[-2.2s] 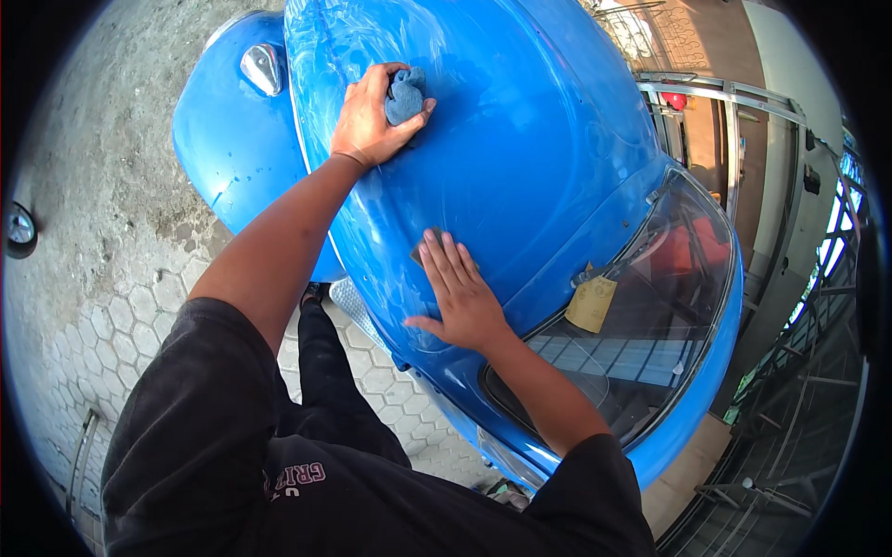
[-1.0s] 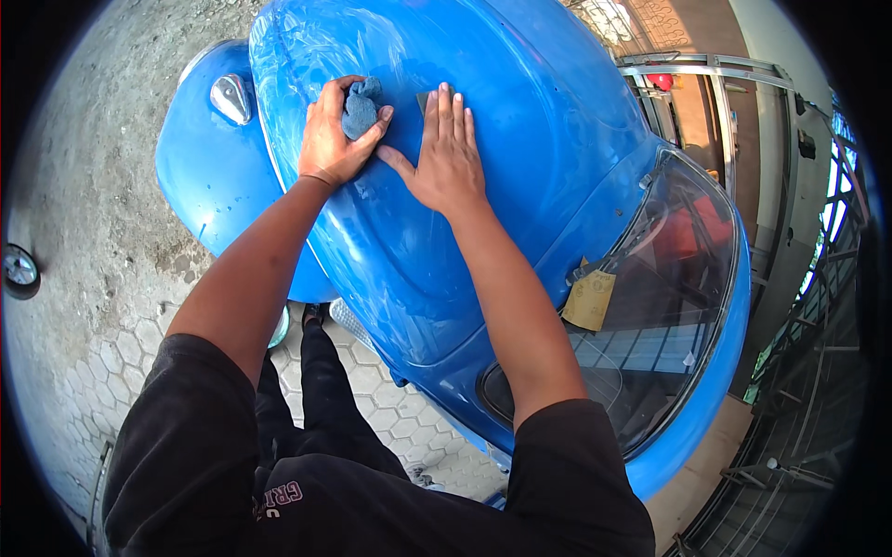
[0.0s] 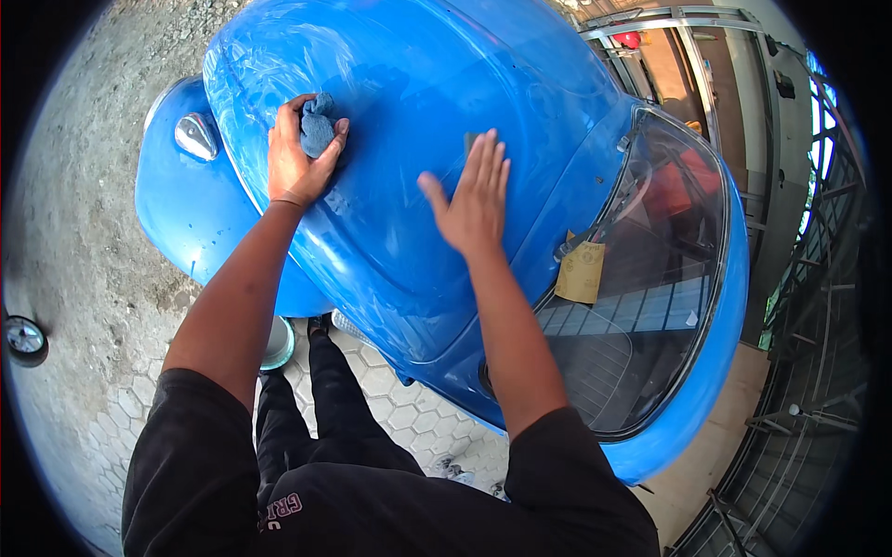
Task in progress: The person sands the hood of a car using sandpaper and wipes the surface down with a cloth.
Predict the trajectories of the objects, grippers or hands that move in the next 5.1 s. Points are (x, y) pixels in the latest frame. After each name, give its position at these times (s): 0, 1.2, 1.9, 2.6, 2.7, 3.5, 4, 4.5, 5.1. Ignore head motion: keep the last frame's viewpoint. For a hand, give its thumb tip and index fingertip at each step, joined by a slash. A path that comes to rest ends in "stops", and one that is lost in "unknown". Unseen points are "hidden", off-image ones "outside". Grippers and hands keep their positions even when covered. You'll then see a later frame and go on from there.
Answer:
blue microfiber cloth: (316, 127) (266, 123) (230, 376) (212, 400) (204, 409) (395, 341) (478, 229) (397, 270) (441, 309)
gray sandpaper piece: (481, 156) (322, 178) (344, 211) (390, 221) (401, 221) (401, 235) stops
left hand: (344, 124)/(311, 98) (260, 96)/(255, 96) (211, 366)/(223, 356) (192, 387)/(207, 377) (188, 395)/(201, 384) (333, 411)/(320, 366) (331, 410)/(311, 381) (320, 350)/(303, 321) (365, 291)/(369, 261)
right hand: (415, 179)/(487, 136) (286, 253)/(308, 165) (322, 276)/(339, 193) (349, 257)/(389, 192) (353, 240)/(402, 187) (389, 335)/(407, 314) (427, 239)/(473, 206) (375, 319)/(365, 276) (425, 349)/(434, 305)

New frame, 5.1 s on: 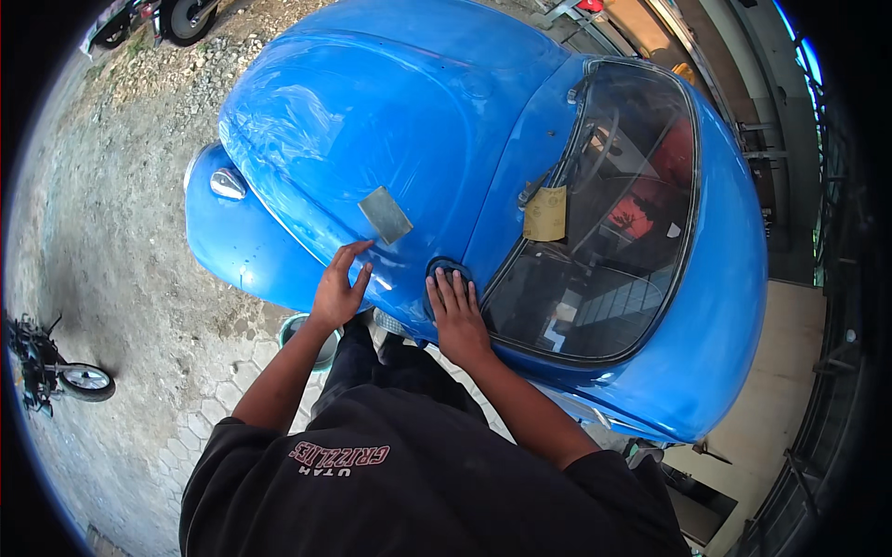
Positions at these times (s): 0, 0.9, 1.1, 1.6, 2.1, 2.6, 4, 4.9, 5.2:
blue microfiber cloth: (446, 278) (406, 298) (357, 255) (269, 181) (335, 216) (344, 232) (325, 115) (272, 93) (323, 56)
left hand: (370, 266)/(370, 243) (425, 306)/(404, 268) (373, 254)/(344, 223) (297, 137)/(274, 119) (343, 208)/(323, 175) (355, 232)/(337, 225) (320, 128)/(330, 103) (275, 101)/(273, 83) (337, 55)/(332, 38)
right hand: (440, 317)/(437, 274) (471, 213)/(467, 177) (466, 220)/(468, 183) (460, 228)/(468, 186) (461, 231)/(469, 190) (457, 228)/(466, 186) (461, 237)/(465, 198) (458, 249)/(463, 205) (453, 247)/(458, 205)

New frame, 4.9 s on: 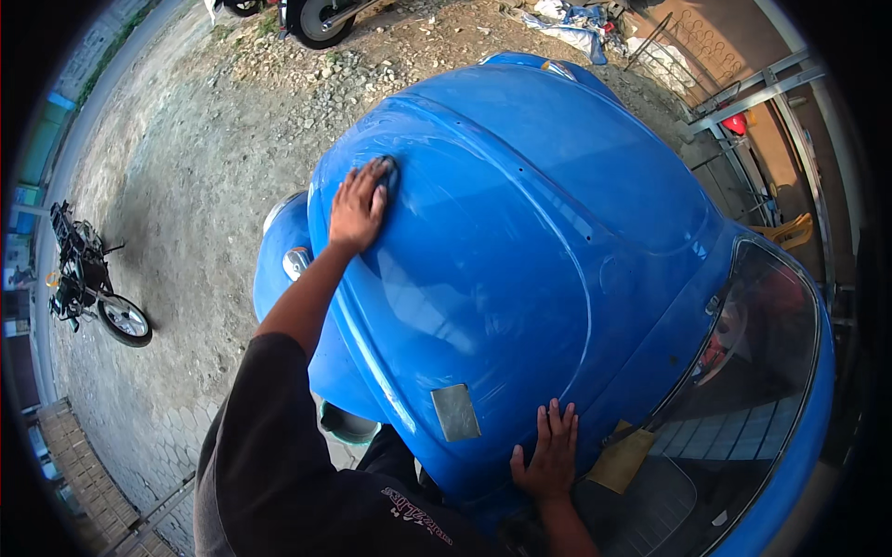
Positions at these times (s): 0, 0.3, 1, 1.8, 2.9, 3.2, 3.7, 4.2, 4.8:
blue microfiber cloth: (379, 178) (450, 150) (482, 153) (627, 260) (581, 375) (527, 437) (536, 498) (645, 510) (541, 439)
left hand: (380, 191)/(382, 164) (466, 155)/(465, 127) (522, 157)/(511, 124) (646, 287)/(662, 269) (579, 397)/(609, 389) (521, 461)/(555, 443) (515, 510)/(547, 496) (629, 533)/(665, 522) (526, 460)/(557, 443)
right hand: (521, 445)/(547, 406) (517, 444)/(541, 405) (515, 443)/(540, 403) (511, 439)/(536, 401) (623, 548)/(638, 536) (625, 543)/(638, 530) (634, 553)/(647, 543) outside outside/(708, 552)

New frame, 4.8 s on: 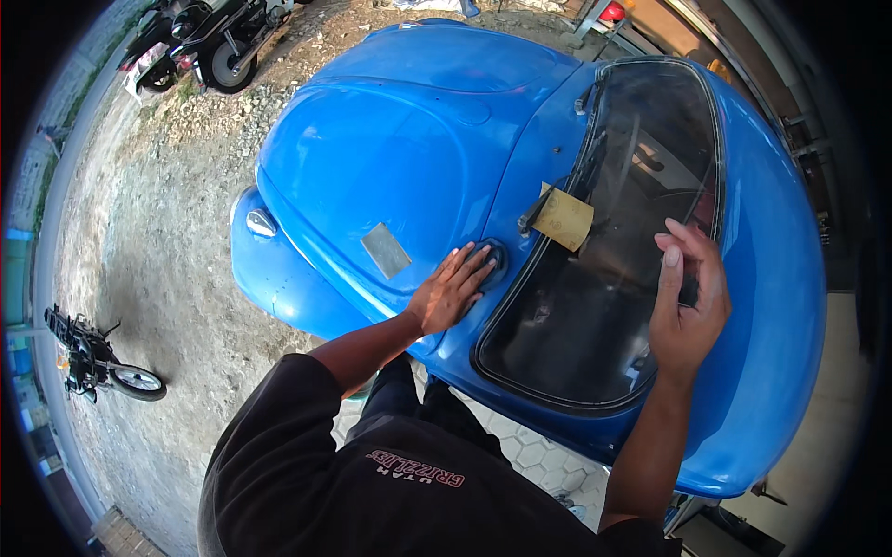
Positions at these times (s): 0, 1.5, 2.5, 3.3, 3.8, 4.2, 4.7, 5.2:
blue microfiber cloth: (481, 267) (550, 273) (507, 299) (346, 190) (391, 240) (398, 239) (372, 108) (339, 149)
gray sandpaper piece: (385, 251) (386, 245) (498, 228) stops
left hand: (480, 297)/(496, 264) (380, 255)/(351, 237) (447, 277)/(506, 266) (324, 252)/(319, 220) (429, 271)/(417, 221) (425, 249)/(424, 206) (383, 95)/(363, 81) (368, 150)/(344, 122)
right hand: (675, 248)/(674, 227) (561, 316)/(543, 248) (535, 304)/(548, 248) (418, 196)/(406, 176) (644, 279)/(651, 241) (675, 329)/(687, 294) (444, 158)/(447, 123) (442, 158)/(445, 123)

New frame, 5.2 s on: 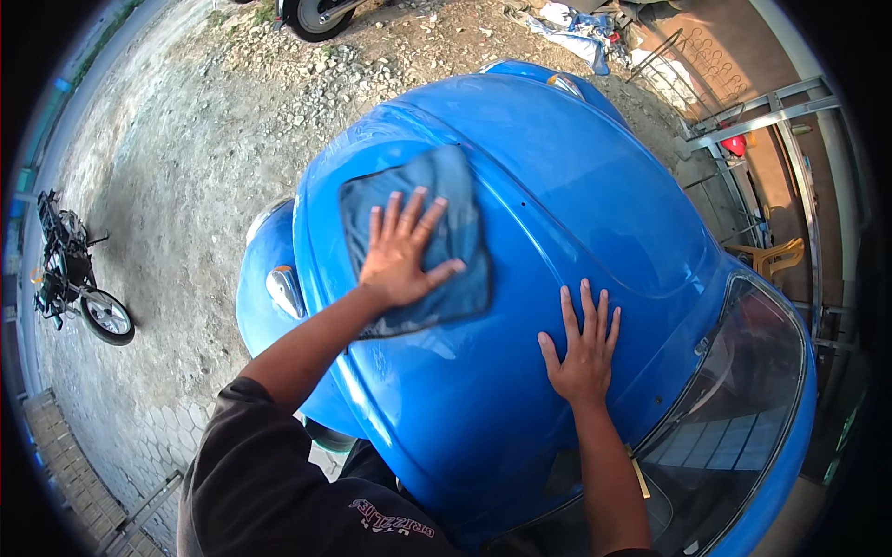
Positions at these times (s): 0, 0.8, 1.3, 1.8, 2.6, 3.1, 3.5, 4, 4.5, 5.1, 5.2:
blue microfiber cloth: (415, 242) (296, 188) (405, 353) (371, 129) (412, 133) (539, 317) (360, 153) (465, 392) (350, 313) (371, 368) (357, 354)
left hand: (453, 264)/(435, 201) (295, 178)/(294, 161) (409, 404)/(430, 346) (378, 94)/(359, 106) (432, 103)/(401, 86) (537, 384)/(580, 340) (371, 124)/(354, 103) (468, 429)/(501, 388) (376, 317)/(353, 275) (385, 373)/(365, 332) (372, 351)/(333, 317)
right hand: (540, 333)/(566, 289) (540, 350)/(565, 306) (549, 349)/(572, 307) (537, 351)/(559, 307) (545, 343)/(576, 299) (548, 345)/(593, 297) (541, 323)/(574, 276) (565, 322)/(581, 282) (566, 301)/(579, 270) (482, 349)/(507, 311) (425, 393)/(437, 354)

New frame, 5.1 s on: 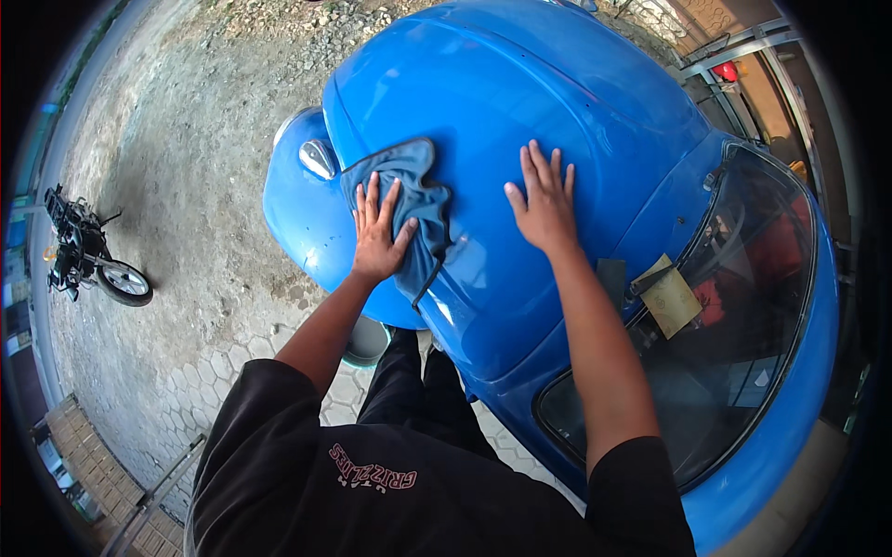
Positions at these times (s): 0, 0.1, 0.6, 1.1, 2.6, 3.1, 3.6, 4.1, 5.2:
blue microfiber cloth: (404, 216) (389, 212) (421, 285) (567, 198) (672, 101) (515, 29) (550, 73) (662, 146) (518, 176)
left hand: (418, 222)/(398, 180) (404, 207)/(366, 178) (398, 280)/(424, 268) (420, 191)/(404, 157) (397, 133)/(380, 99) (392, 137)/(374, 101) (390, 136)/(373, 101) (389, 127)/(377, 94) (385, 278)/(382, 248)
right hand: (508, 185)/(526, 150) (459, 231)/(468, 188) (426, 312)/(411, 250) (555, 224)/(554, 170) (637, 67)/(660, 77) (498, 26)/(495, 24) (531, 97)/(535, 79) (624, 121)/(645, 120) (492, 221)/(486, 181)

